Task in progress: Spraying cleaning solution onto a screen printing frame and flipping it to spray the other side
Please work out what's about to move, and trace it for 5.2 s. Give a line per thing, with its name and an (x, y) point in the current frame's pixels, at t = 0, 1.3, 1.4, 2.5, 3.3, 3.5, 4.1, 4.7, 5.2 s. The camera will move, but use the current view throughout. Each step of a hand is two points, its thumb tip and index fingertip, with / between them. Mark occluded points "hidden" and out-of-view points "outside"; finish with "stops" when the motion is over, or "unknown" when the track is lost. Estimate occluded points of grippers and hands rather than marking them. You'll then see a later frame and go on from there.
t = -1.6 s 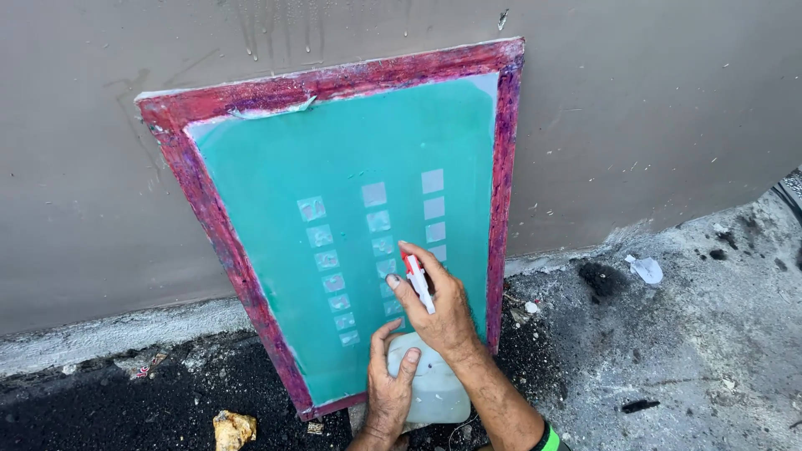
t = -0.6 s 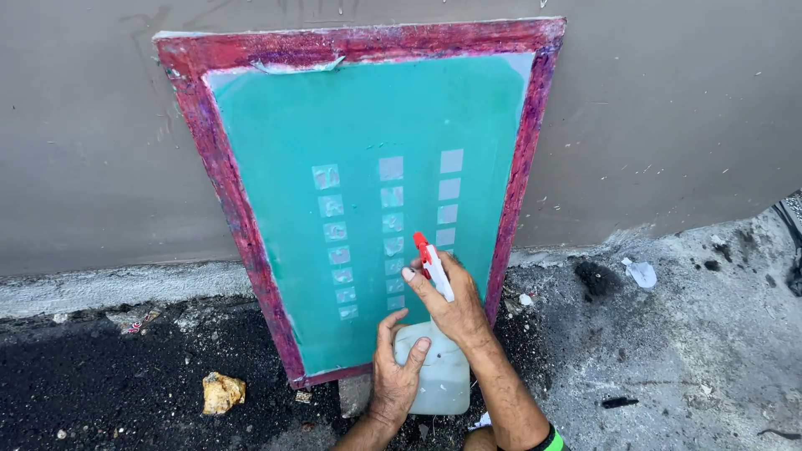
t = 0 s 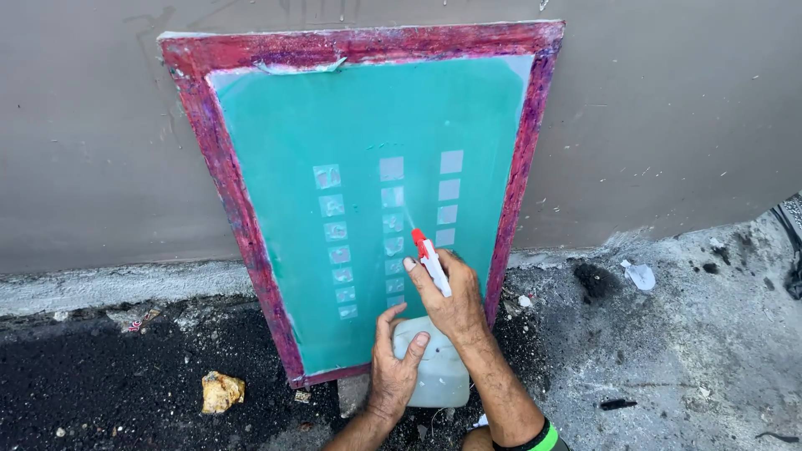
right hand: (409, 264)/(419, 272) (393, 271)/(402, 273) (393, 271)/(402, 273) (408, 266)/(417, 275) (407, 265)/(412, 263) (409, 262)/(427, 284) (410, 264)/(421, 277) (396, 276)/(405, 274) (400, 271)/(416, 292)

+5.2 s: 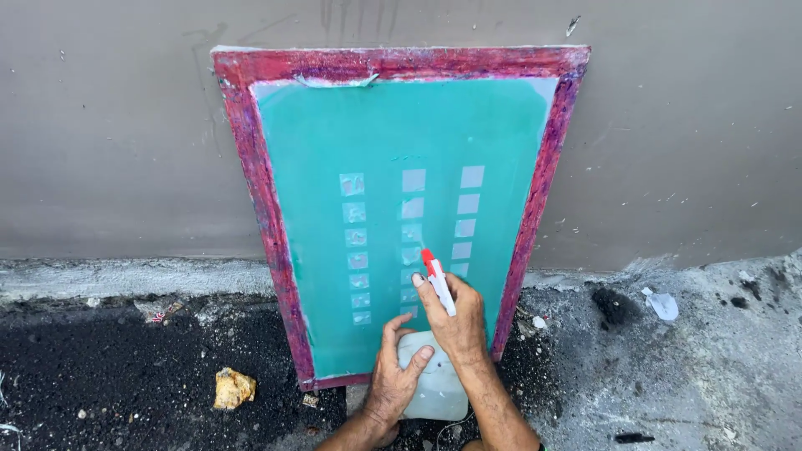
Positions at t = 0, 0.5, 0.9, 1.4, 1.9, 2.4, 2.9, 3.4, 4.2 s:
translucent spray bottle with red and white trigger: (432, 351) (397, 361) (383, 366) (376, 367) (379, 363) (379, 354) (373, 351) (367, 355) (367, 361)
left hand: (429, 347)/(411, 315) (423, 338)/(392, 288) (383, 315)/(376, 283) (385, 298)/(376, 296) (390, 287)/(375, 300) (393, 282)/(376, 278) (383, 279)/(367, 281) (376, 283)/(361, 287) (378, 290)/(361, 295)
right hand: (417, 280)/(432, 302) (347, 350)/(381, 295) (384, 440)/(416, 343) (381, 422)/(394, 353) (381, 414)/(393, 346) (384, 403)/(394, 339) (381, 401)/(387, 337) (376, 406)/(381, 340) (378, 415)/(383, 349)

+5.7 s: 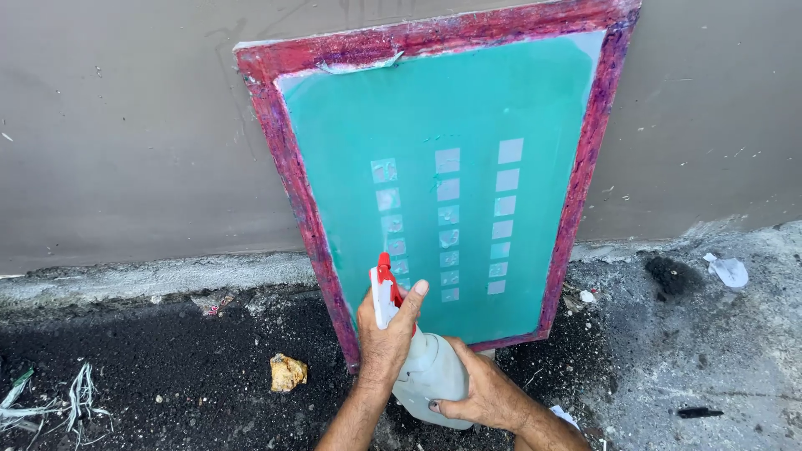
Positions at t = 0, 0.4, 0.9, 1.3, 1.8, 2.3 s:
left hand: (424, 284)/(409, 299) (431, 285)/(409, 279) (431, 284)/(414, 283) (430, 284)/(410, 281) (438, 284)/(419, 281) (440, 283)/(420, 279)

